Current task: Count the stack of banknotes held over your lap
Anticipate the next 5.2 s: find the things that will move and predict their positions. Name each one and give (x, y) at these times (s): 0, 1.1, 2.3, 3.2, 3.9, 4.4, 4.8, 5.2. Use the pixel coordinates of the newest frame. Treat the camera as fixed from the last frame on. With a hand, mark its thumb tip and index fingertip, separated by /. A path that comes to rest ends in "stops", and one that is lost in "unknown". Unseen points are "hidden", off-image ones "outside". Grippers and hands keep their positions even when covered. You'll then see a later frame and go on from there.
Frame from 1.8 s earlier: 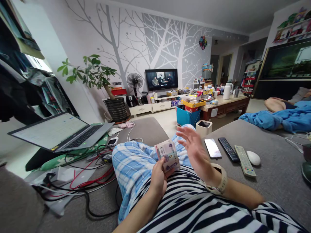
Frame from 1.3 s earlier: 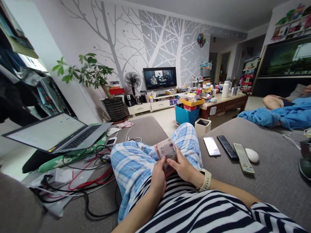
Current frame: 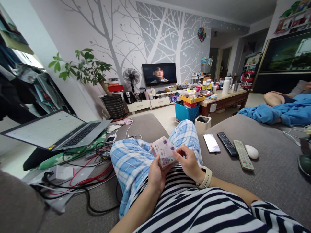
stack of purple banknotes: (164, 153) (167, 157) (167, 159) stops
left hand: (161, 155)/(164, 151) (166, 155)/(167, 150) (164, 155)/(167, 151) (167, 155)/(167, 150) (164, 154)/(167, 150) (165, 156)/(167, 155) stops

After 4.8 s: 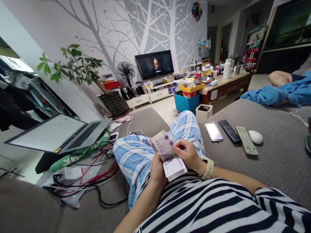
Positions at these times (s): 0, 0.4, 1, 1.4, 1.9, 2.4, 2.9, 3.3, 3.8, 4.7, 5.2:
right hand: (172, 148)/(176, 152) (174, 146)/(174, 151) (175, 143)/(178, 146) (175, 144)/(179, 150) (175, 145)/(177, 150) (175, 146)/(176, 150) (177, 143)/(177, 150) (175, 142)/(179, 147) (175, 144)/(178, 150) (177, 143)/(176, 150) (167, 163)/(170, 135)

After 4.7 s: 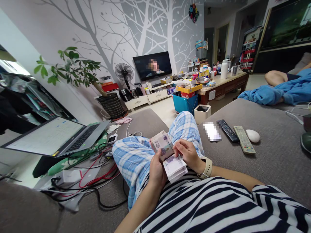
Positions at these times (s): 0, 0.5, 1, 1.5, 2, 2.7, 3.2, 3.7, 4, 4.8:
right hand: (176, 143)/(174, 150) (166, 162)/(168, 135) (167, 172)/(169, 134) (171, 146)/(174, 144) (172, 147)/(177, 152) (171, 151)/(172, 154) (173, 148)/(173, 155) (172, 146)/(176, 149) (171, 145)/(176, 150) (172, 148)/(173, 151)

